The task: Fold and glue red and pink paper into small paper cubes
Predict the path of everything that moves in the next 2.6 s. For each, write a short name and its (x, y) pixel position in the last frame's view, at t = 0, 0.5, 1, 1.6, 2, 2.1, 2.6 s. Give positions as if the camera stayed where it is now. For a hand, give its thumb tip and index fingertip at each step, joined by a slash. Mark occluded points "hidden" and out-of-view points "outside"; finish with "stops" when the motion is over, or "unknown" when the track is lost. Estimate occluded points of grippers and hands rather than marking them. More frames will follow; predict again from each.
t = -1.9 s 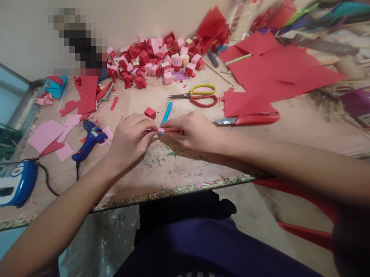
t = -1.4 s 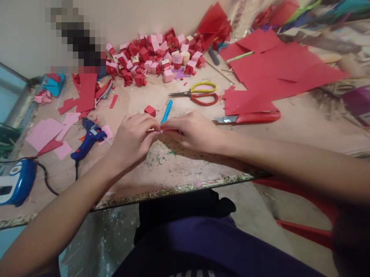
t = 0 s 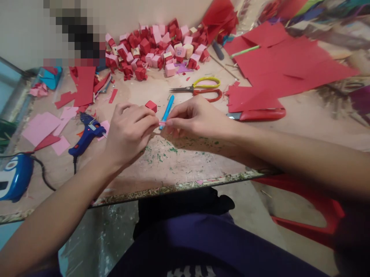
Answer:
left hand: (156, 124)/(159, 127) (160, 126)/(160, 127) (159, 120)/(159, 125) (162, 120)/(160, 125) (163, 123)/(164, 120) (164, 126)/(165, 125) (167, 128)/(166, 129)

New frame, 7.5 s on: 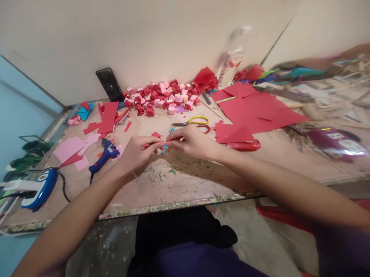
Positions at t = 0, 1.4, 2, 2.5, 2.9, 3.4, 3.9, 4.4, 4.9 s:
left hand: (164, 144)/(166, 148) (163, 149)/(165, 149) (161, 147)/(160, 150) (162, 145)/(157, 143) (160, 142)/(160, 142) (160, 142)/(160, 140) (161, 142)/(164, 142) (163, 143)/(166, 143) (164, 148)/(164, 146)
right hand: (169, 142)/(165, 148) (164, 146)/(163, 150) (163, 148)/(160, 152) (163, 148)/(161, 148) (163, 147)/(159, 146) (162, 147)/(156, 144) (164, 141)/(163, 144) (166, 142)/(166, 144) (165, 145)/(164, 147)

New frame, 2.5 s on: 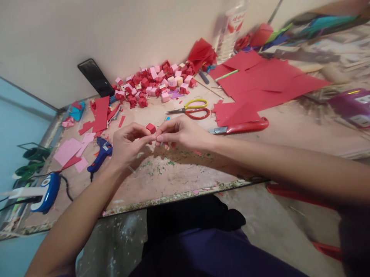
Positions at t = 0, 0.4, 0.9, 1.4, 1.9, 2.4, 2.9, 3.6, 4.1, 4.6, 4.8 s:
left hand: (156, 137)/(151, 135) (154, 134)/(154, 134) (154, 134)/(154, 132) (155, 134)/(157, 133) (156, 135)/(160, 134) (159, 139)/(158, 138) (157, 137)/(156, 139) (158, 139)/(154, 141) (156, 137)/(158, 139) (157, 136)/(157, 135) (157, 136)/(158, 136)
right hand: (156, 140)/(155, 140) (156, 139)/(152, 138) (156, 139)/(150, 137) (158, 133)/(157, 135) (159, 133)/(161, 136) (158, 137)/(159, 138) (161, 139)/(155, 141) (162, 139)/(156, 144) (160, 138)/(157, 141) (161, 136)/(155, 138) (159, 135)/(157, 137)

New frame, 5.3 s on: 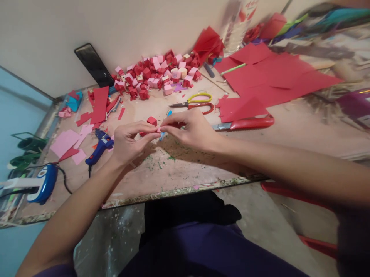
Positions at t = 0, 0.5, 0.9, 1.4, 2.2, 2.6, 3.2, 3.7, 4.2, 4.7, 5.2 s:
left hand: (161, 133)/(161, 132) (161, 132)/(163, 132) (158, 131)/(160, 123) (163, 133)/(161, 129) (161, 132)/(158, 133) (161, 132)/(157, 131) (159, 130)/(159, 129) (161, 131)/(159, 128) (159, 130)/(157, 128) (159, 130)/(158, 129) (160, 133)/(160, 131)

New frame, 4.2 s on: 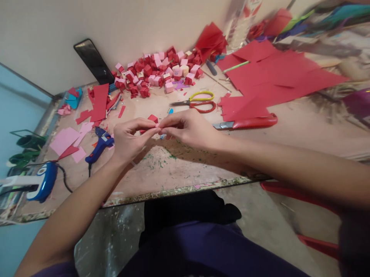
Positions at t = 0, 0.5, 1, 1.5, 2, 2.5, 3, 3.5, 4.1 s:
small pink paper strip: (158, 127) (160, 128) (161, 129) (160, 133) (161, 135) (159, 133) (159, 133) (159, 132) (159, 127)
left hand: (160, 128)/(158, 126) (160, 129)/(159, 127) (161, 132)/(161, 129) (164, 135)/(160, 133) (166, 139)/(163, 131) (164, 134)/(161, 128) (163, 134)/(160, 132) (163, 134)/(159, 127) (162, 129)/(161, 123)

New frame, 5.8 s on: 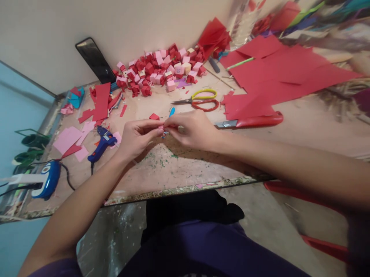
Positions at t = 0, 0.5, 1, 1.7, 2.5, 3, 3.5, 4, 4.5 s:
left hand: (166, 130)/(165, 124) (166, 131)/(163, 125) (165, 136)/(160, 131) (165, 135)/(164, 126) (164, 130)/(164, 127) (165, 131)/(165, 123) (163, 130)/(165, 128) (162, 127)/(163, 127) (165, 131)/(167, 127)
right hand: (168, 128)/(163, 129) (165, 127)/(163, 129) (166, 131)/(164, 134) (166, 129)/(163, 132) (164, 127)/(163, 130) (167, 127)/(163, 130) (166, 125)/(166, 127) (162, 129)/(162, 132) (159, 130)/(165, 134)

